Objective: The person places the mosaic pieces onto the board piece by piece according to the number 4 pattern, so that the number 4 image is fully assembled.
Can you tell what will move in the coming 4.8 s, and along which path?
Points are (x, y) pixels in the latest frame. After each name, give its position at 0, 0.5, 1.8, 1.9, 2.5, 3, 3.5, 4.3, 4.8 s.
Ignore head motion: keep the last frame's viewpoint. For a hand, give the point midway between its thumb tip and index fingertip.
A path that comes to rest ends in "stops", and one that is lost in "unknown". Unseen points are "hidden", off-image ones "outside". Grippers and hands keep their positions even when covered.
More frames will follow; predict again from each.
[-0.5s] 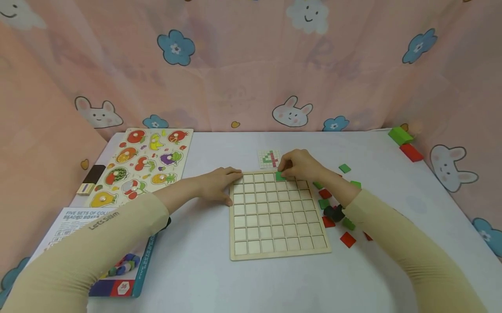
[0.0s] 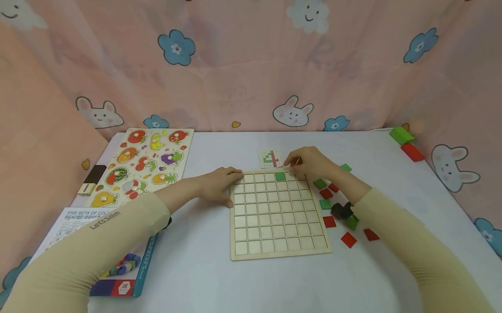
green square mosaic tile: (346, 168) (344, 168) (278, 180) (274, 183) (271, 186) stops
bright green square mosaic tile: (320, 183) (320, 183) (320, 183) (320, 183) (320, 183) (320, 183) (319, 184) (301, 174) (263, 193)
right hand: (290, 168) (343, 166) (279, 178) (275, 180) (274, 184) (317, 175) (321, 185) (298, 171) (262, 190)

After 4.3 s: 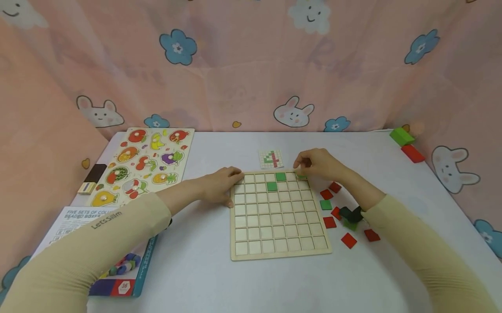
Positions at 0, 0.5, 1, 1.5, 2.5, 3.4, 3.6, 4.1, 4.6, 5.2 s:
bright green square mosaic tile: (301, 174) (263, 194) stops
bright green square mosaic tile: (357, 186) (357, 186) (357, 186) (355, 184) (350, 180) (322, 176) (287, 187) (252, 204) stops
right hand: (298, 171) (263, 191) (264, 197) (309, 184) (342, 190) (324, 176) (289, 187) (254, 202) (257, 202) (323, 202)

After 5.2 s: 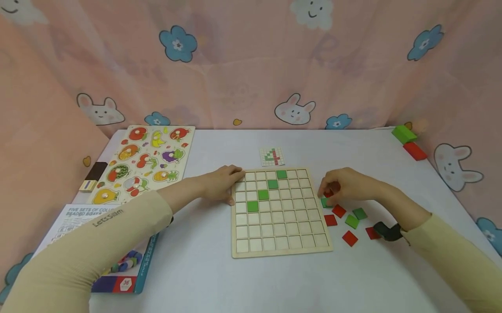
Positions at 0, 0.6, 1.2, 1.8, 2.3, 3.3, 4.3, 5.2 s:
green square mosaic tile: (325, 203) (317, 193) (264, 206) (254, 218) stops
bright green square mosaic tile: (351, 222) (351, 222) (351, 222) (351, 222) (351, 222) (351, 222) (301, 209) (265, 218)
right hand: (324, 201) (322, 195) (263, 203) (253, 217) (265, 204) (356, 216) (305, 210) (266, 215)

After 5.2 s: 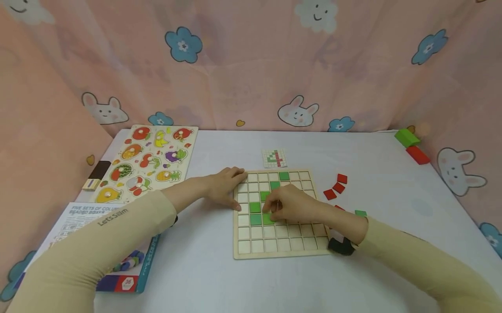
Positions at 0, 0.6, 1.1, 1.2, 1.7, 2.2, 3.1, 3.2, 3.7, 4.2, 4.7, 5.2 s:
green square mosaic tile: (361, 214) (361, 214) (362, 215) (360, 215) (341, 202) (286, 214) (280, 218) stops
red square mosaic tile: (342, 178) (342, 178) (342, 178) (342, 178) (342, 178) (342, 178) (342, 178) (342, 178) (342, 178) (336, 172) (292, 181) (286, 185)
right hand: (269, 217) (342, 204) (360, 216) (359, 216) (344, 202) (288, 212) (312, 180) (317, 177) (342, 179) (336, 172) (293, 177) (287, 183)

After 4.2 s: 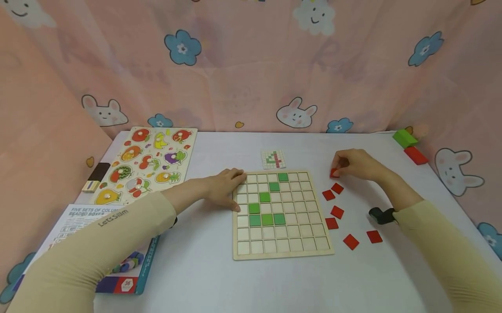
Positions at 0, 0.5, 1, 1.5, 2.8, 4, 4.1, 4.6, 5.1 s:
red square mosaic tile: (334, 173) (291, 181) (285, 186) stops
red square mosaic tile: (337, 188) (337, 188) (337, 188) (337, 188) (297, 181) (286, 196) stops
red square mosaic tile: (329, 195) (329, 195) (329, 195) (329, 195) (329, 195) (329, 195) (329, 195) (328, 194) (313, 190)
right hand: (335, 173) (292, 178) (285, 184) (315, 178) (300, 181) (316, 185) (322, 186) (330, 195) (315, 191)

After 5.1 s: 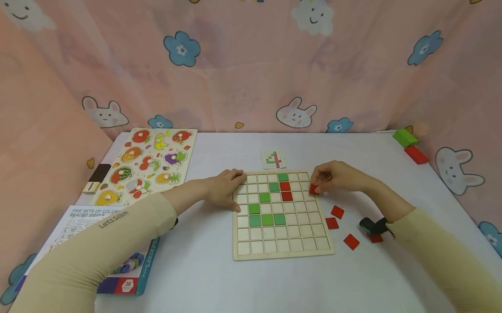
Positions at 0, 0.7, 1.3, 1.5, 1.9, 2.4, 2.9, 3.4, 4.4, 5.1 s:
red square mosaic tile: (313, 190) (288, 207) stops
red square mosaic tile: (337, 211) (337, 211) (337, 211) (337, 211) (337, 211) (328, 199) (291, 212) (291, 218) stops
red square mosaic tile: (332, 223) (332, 223) (332, 223) (332, 223) (332, 223) (332, 223) (332, 223) (332, 223) (332, 223) (326, 207)
right hand: (315, 191) (291, 205) (314, 202) (330, 205) (337, 213) (330, 201) (295, 211) (294, 217) (328, 217) (326, 209)

